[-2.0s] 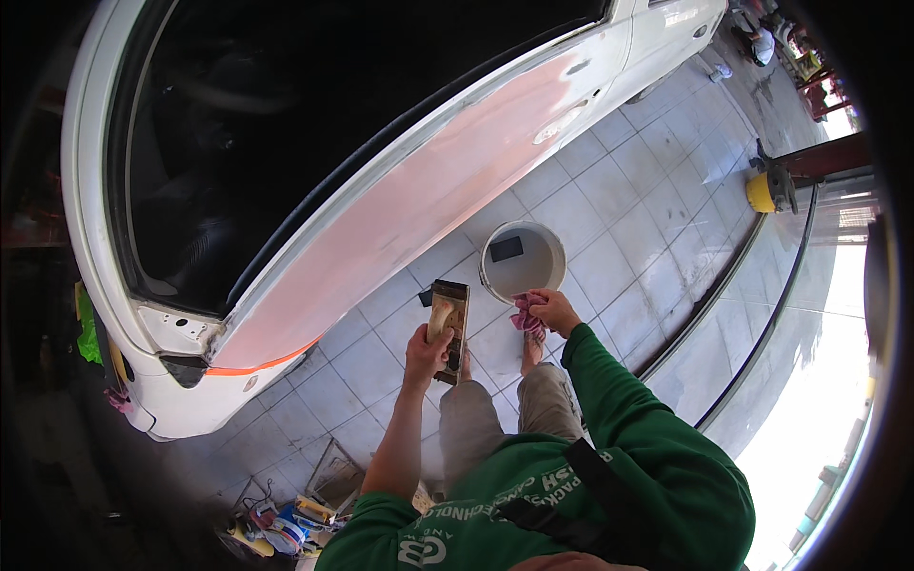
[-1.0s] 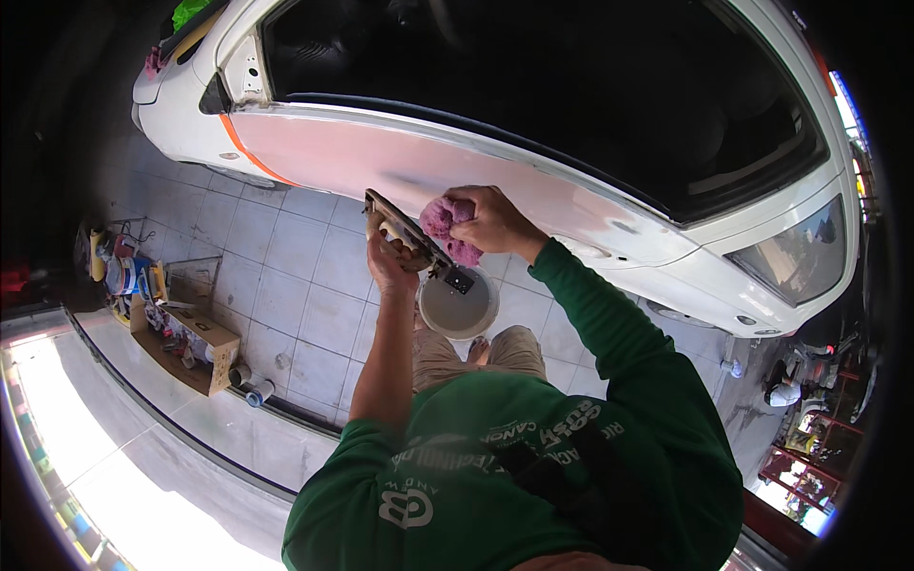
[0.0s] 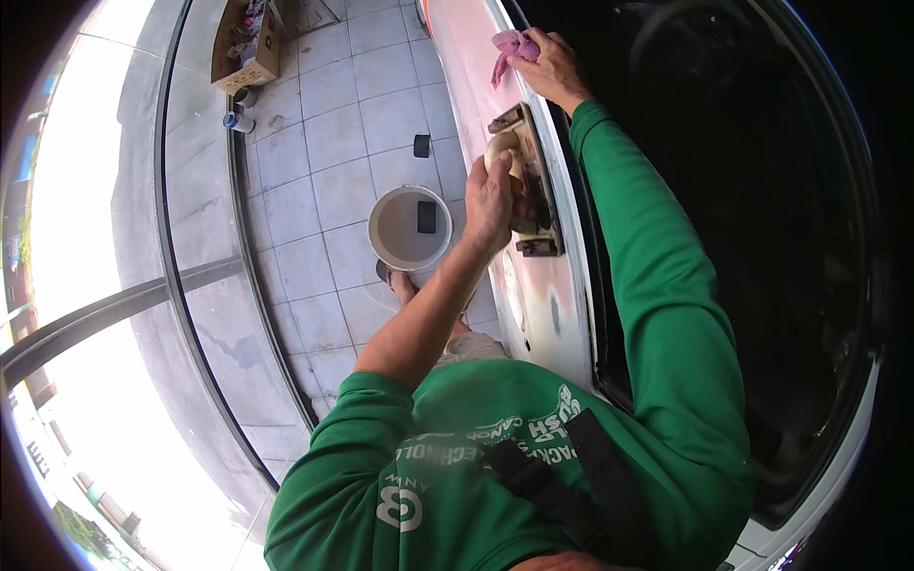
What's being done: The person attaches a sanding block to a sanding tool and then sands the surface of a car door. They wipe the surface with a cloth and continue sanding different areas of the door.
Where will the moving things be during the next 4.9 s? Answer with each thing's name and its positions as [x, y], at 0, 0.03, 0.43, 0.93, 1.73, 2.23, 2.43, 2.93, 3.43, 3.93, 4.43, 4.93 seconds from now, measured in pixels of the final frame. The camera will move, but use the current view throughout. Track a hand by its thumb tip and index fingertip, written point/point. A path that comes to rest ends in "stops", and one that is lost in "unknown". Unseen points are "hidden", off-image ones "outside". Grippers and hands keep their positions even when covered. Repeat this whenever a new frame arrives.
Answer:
hand sanding block with cream handle: [523, 180] [534, 207] [527, 188] [523, 195] [495, 117] [495, 126] [528, 197] [516, 187] [520, 161] [509, 122] [508, 101] [501, 96]
pink cloth: [513, 50] [514, 51] [521, 50] [518, 64] [551, 140] [590, 239] [596, 239] [597, 241] [609, 244] [597, 235] [588, 231] [591, 229]
left hand: [503, 152]/[511, 161] [517, 179]/[523, 186] [512, 160]/[516, 159] [502, 177]/[494, 153] [475, 99]/[467, 82] [478, 102]/[467, 88] [517, 179]/[500, 152] [508, 176]/[489, 151] [505, 144]/[500, 120] [491, 97]/[475, 77] [485, 73]/[469, 56] [479, 66]/[465, 50]
right hand: [510, 55]/[522, 35] [511, 56]/[523, 36] [520, 52]/[528, 33] [515, 64]/[524, 45] [562, 121]/[549, 113] [597, 244]/[595, 222] [604, 244]/[605, 221] [606, 246]/[606, 222] [618, 249]/[620, 230] [604, 241]/[603, 214] [598, 240]/[602, 198] [600, 237]/[602, 198]

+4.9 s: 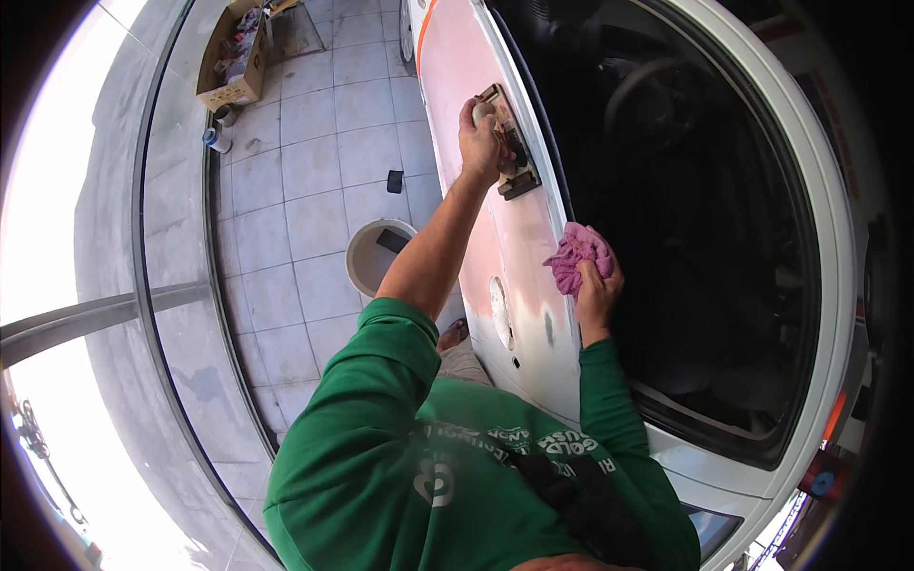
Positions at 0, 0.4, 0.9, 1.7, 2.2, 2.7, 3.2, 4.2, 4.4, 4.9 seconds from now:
hand sanding block with cream handle: [504, 141] [518, 184] [512, 169] [512, 264] [505, 276] [512, 321] [510, 300] [509, 240] [498, 116] [494, 111]
pink cloth: [578, 256] [577, 263] [577, 259] [580, 264] [582, 263] [584, 257] [568, 249] [551, 103] [547, 94] [537, 92]
left hand: [490, 113]/[477, 98] [507, 161]/[492, 140] [498, 143]/[484, 124] [503, 253]/[491, 228] [493, 263]/[479, 239] [497, 309]/[488, 282] [497, 289]/[485, 265] [500, 222]/[486, 199] [482, 91]/[467, 80] [479, 87]/[464, 77]
right hand: [586, 262]/[587, 230] [586, 266]/[584, 243] [585, 262]/[582, 241] [587, 268]/[585, 248] [588, 264]/[586, 244] [588, 257]/[587, 242] [572, 245]/[580, 221] [534, 106]/[552, 99] [529, 89]/[543, 87] [521, 91]/[529, 91]

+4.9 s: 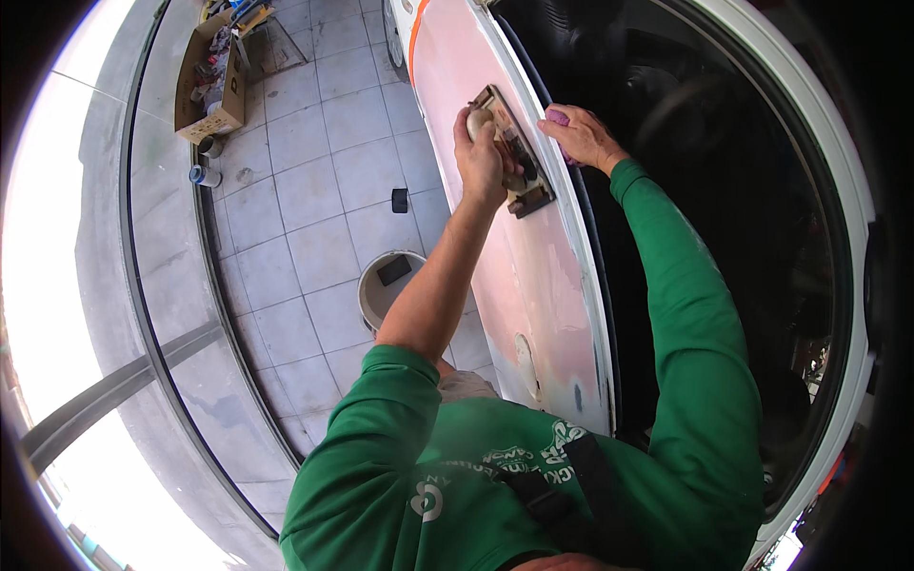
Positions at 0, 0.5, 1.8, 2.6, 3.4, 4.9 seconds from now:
hand sanding block with cream handle: [508, 150] [527, 158] [554, 318] [540, 218] [501, 170] [496, 118]
pink cloth: [557, 120] [553, 118] [591, 191] [578, 132] [566, 92] [576, 116]
left hand: [490, 124]/[469, 107] [510, 131]/[488, 111] [547, 306]/[522, 273] [529, 200]/[504, 169] [483, 149]/[467, 133] [483, 102]/[469, 91]
right hand: [540, 123]/[546, 117] [540, 118]/[543, 111] [569, 192]/[580, 182] [564, 140]/[576, 132] [550, 91]/[562, 91] [559, 110]/[570, 111]

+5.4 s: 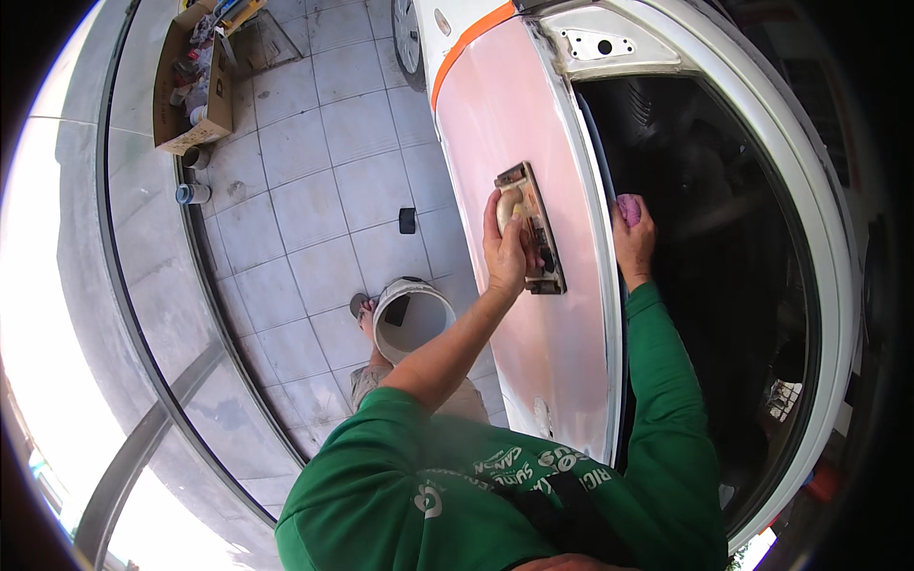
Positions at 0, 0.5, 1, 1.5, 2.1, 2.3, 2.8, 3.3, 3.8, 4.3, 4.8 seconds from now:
hand sanding block with cream handle: [528, 228] [521, 211] [542, 165] [496, 82] [500, 74] [514, 83] [491, 84] [507, 125] [518, 166] [513, 153] [530, 106]
left hand: [516, 214]/[499, 188] [507, 199]/[491, 176] [533, 146]/[509, 113] [479, 57]/[468, 41] [483, 48]/[467, 33] [504, 59]/[490, 40] [474, 61]/[458, 46] [500, 108]/[484, 87] [504, 139]/[487, 116] [498, 121]/[482, 102] [517, 81]/[496, 60]

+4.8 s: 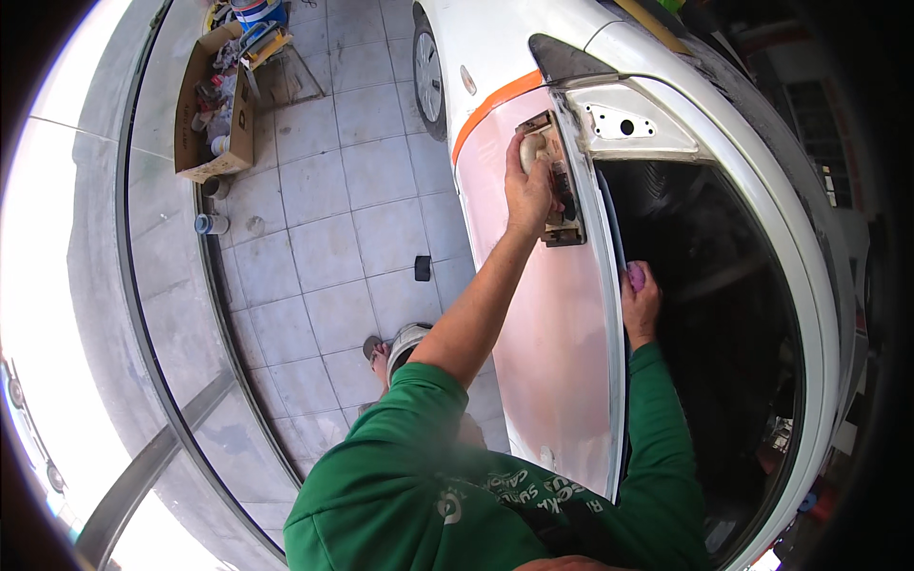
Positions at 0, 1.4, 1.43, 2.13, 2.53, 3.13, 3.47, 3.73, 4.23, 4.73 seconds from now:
hand sanding block with cream handle: [550, 177] [541, 154] [542, 155] [511, 149] [552, 239] [516, 254] [560, 408] [552, 338] [571, 364] [579, 362]
pink cloth: [636, 277] [632, 271] [633, 272] [633, 266] [632, 272] [623, 239] [637, 275] [616, 352] [623, 336] [620, 328]
left hand: [539, 154]/[518, 128] [527, 128]/[512, 105] [527, 129]/[511, 106] [500, 134]/[484, 113] [540, 220]/[518, 190] [511, 248]/[494, 224] [552, 406]/[540, 378] [539, 337]/[534, 306] [566, 362]/[553, 330] [575, 358]/[563, 327]
right hand: [621, 269]/[629, 264] [619, 262]/[628, 258] [620, 262]/[629, 258] [620, 259]/[628, 255] [621, 263]/[628, 258] [610, 239]/[616, 231] [625, 277]/[629, 271] [618, 360]/[621, 345] [612, 339]/[625, 327] [610, 335]/[619, 322]

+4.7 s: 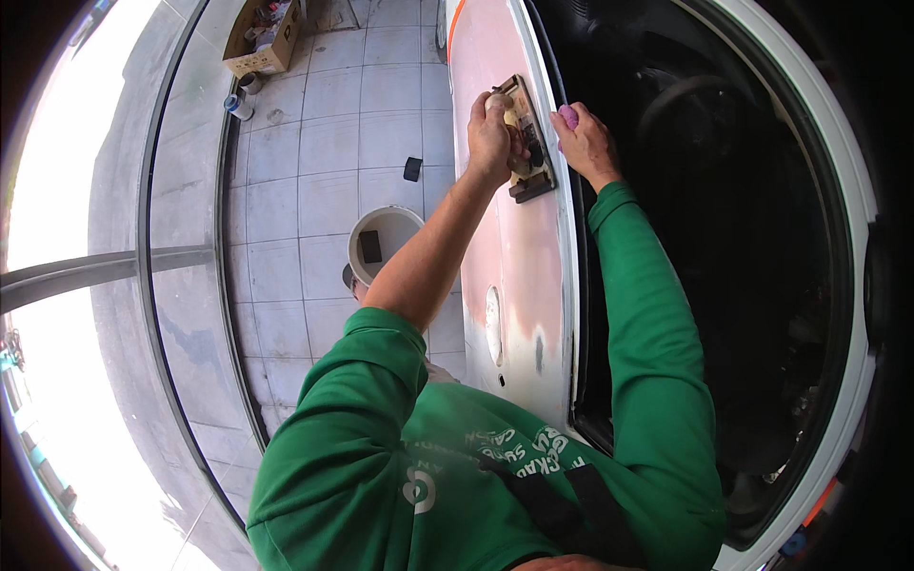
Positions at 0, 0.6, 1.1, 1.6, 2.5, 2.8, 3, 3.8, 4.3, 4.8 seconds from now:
hand sanding block with cream handle: [521, 138] [537, 245] [531, 254] [544, 273] [536, 253] [497, 154] [523, 247] [503, 172] [514, 148] [523, 154]
pink cloth: [567, 117] [571, 119] [567, 119] [569, 118] [571, 117] [593, 122] [561, 153] [598, 150] [573, 134] [584, 130]
left hand: [509, 110]/[503, 99] [520, 201]/[515, 181] [519, 213]/[512, 191] [531, 231]/[517, 202] [525, 207]/[512, 181] [485, 131]/[480, 122] [510, 208]/[503, 189] [485, 145]/[478, 133] [502, 137]/[484, 108] [517, 144]/[504, 115]
right hand: [553, 115]/[568, 119] [556, 115]/[571, 117] [556, 116]/[570, 119] [558, 115]/[572, 116] [557, 114]/[572, 115] [573, 119]/[580, 118] [549, 156]/[556, 149] [568, 136]/[582, 139] [569, 144]/[573, 131] [569, 139]/[575, 130]

